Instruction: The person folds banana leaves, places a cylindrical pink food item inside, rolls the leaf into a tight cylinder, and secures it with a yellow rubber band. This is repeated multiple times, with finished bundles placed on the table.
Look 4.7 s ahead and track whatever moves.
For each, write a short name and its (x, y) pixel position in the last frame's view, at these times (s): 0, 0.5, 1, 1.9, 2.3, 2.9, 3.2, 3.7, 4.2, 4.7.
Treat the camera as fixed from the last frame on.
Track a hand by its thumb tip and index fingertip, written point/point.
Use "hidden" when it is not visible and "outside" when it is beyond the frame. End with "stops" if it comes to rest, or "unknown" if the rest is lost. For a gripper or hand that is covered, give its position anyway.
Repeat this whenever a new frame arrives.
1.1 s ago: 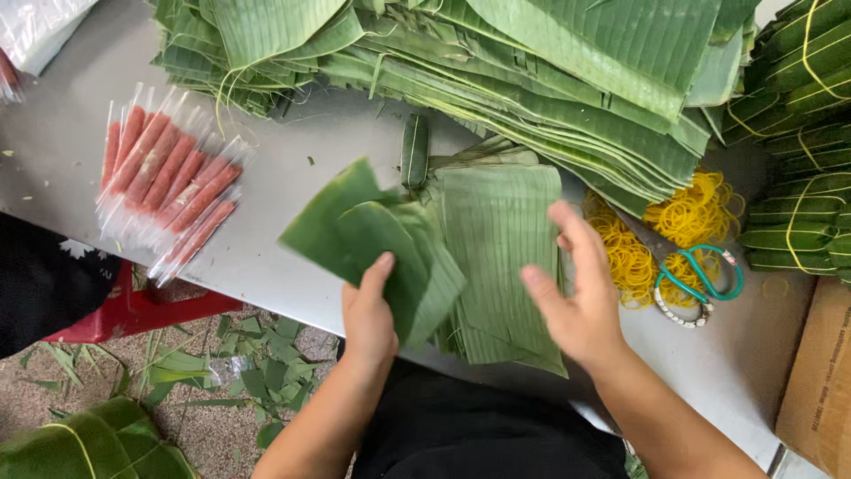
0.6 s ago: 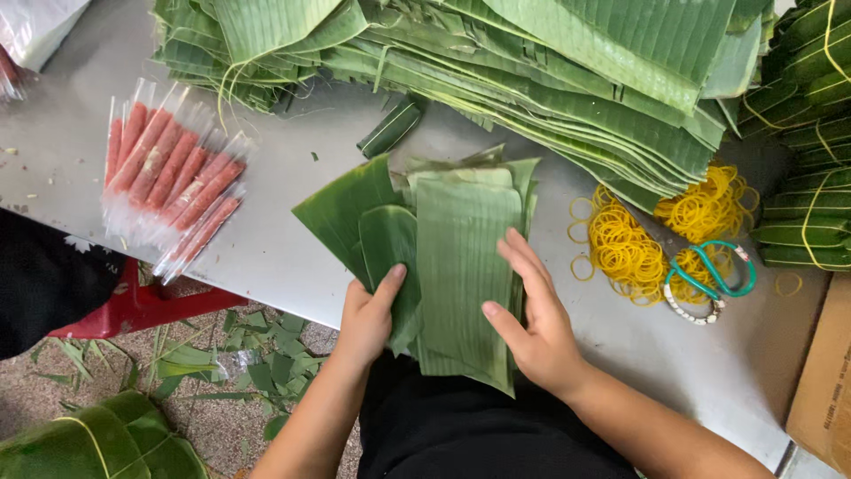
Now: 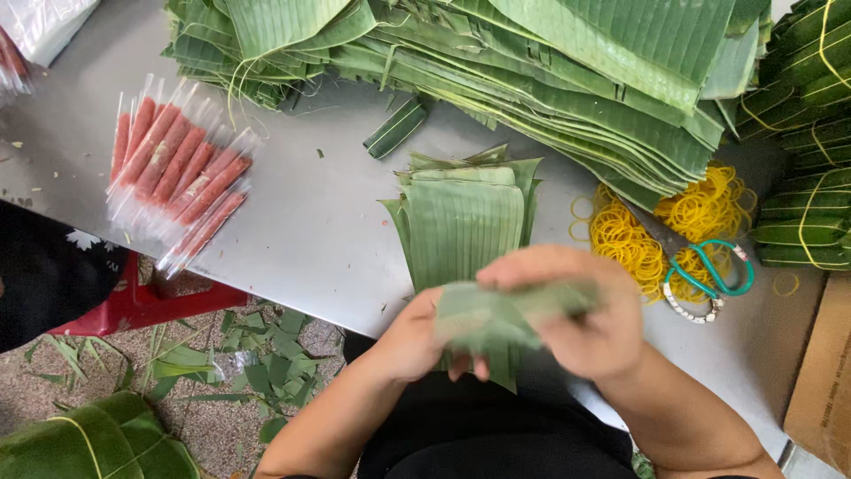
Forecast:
small banana leaf pieces: (499, 314) (480, 318) (448, 297) (463, 250) (472, 240) (472, 238) (475, 240) stops
pile of wrapped pink sticks: (178, 173) (178, 173) (178, 173) (178, 173) (178, 173) (178, 173) (178, 173) (194, 163) (284, 214) (271, 214)
left hand: (475, 314)/(497, 307) (473, 304)/(494, 286) (446, 277)/(460, 264) (421, 256)/(406, 205) (354, 232)/(331, 191) (403, 249)/(380, 198) (294, 275)/(262, 280) (182, 107)/(120, 77) (278, 186)/(229, 164) (356, 286)/(345, 277)
right hand: (515, 336)/(481, 292) (511, 295)/(524, 272) (652, 252)/(652, 240) (494, 296)/(471, 266) (470, 297)/(445, 275) (471, 292)/(447, 273) (473, 295)/(448, 274) (480, 304)/(462, 278) (483, 308)/(465, 282) (470, 314)/(463, 287)

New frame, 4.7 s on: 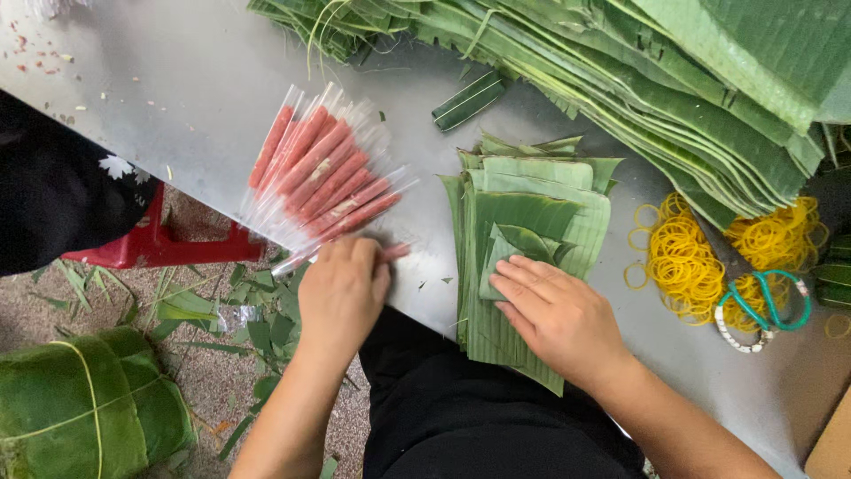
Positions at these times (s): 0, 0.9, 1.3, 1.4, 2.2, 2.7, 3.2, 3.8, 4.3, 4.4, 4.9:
small banana leaf pieces: (521, 236) (510, 246) (511, 249) (511, 242) (507, 215) (512, 284) hidden hidden hidden hidden hidden
rectangular banana leaf sheet: (500, 327) (500, 327) (500, 327) (500, 327) (500, 327) (538, 259) (538, 268) (539, 259) (547, 231) (548, 221) (547, 221)
single wrapped pink stick: (388, 253) (499, 284) (504, 281) (508, 278) hidden hidden hidden hidden hidden hidden hidden
left hand: (386, 260)/(376, 249) (469, 279)/(450, 288) (489, 311)/(493, 277) (493, 291)/(499, 268) (486, 230)/(504, 204) (483, 340)/(510, 319) (518, 281)/(511, 266) (512, 289)/(515, 265) (520, 267)/(526, 242) (522, 253)/(529, 221) (528, 241)/(526, 197)
right hand: (499, 307)/(497, 278) (532, 292)/(553, 307) (525, 316)/(526, 285) (521, 298)/(521, 274) (518, 249)/(513, 223) (530, 304)/(526, 276) (539, 290)/(551, 256) (527, 294)/(529, 262) (535, 265)/(538, 233) (542, 255)/(542, 224) (552, 245)/(554, 197)

